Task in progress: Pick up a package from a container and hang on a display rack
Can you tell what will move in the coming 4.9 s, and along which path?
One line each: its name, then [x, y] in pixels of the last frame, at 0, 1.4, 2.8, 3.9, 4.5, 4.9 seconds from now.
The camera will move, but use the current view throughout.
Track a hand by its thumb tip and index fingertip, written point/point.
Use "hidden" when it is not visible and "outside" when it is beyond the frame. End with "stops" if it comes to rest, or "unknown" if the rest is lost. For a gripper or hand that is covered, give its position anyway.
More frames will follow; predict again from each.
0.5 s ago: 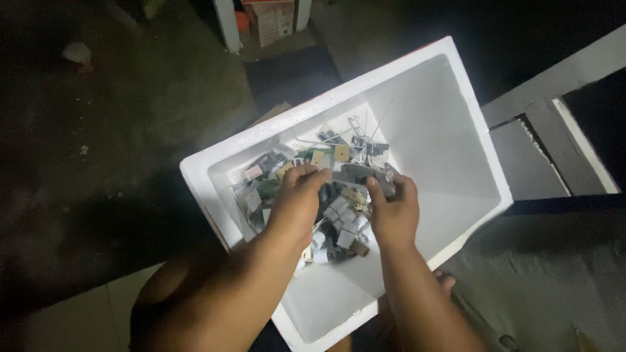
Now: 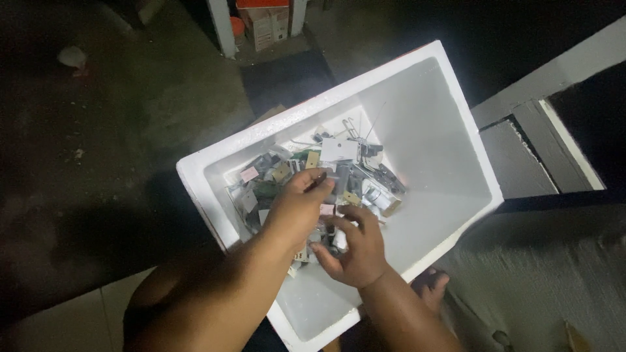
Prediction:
clear plastic package with white header card and pink label: [335, 180] [368, 218] outside outside outside outside
left hand: [340, 178]/[332, 174] [354, 213]/[358, 202] outside outside outside outside
right hand: [313, 240]/[331, 218] [399, 207]/[386, 213] outside outside outside outside

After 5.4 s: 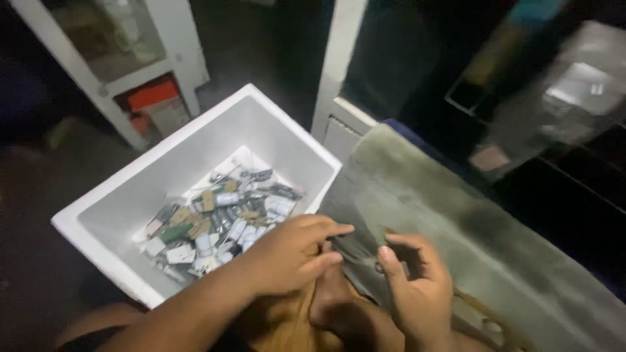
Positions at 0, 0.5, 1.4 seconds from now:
left hand: [339, 256]/[354, 229] [215, 203]/[226, 192] [191, 207]/[198, 203]
right hand: [386, 251]/[388, 242] [269, 242]/[271, 237] [225, 218]/[224, 217]

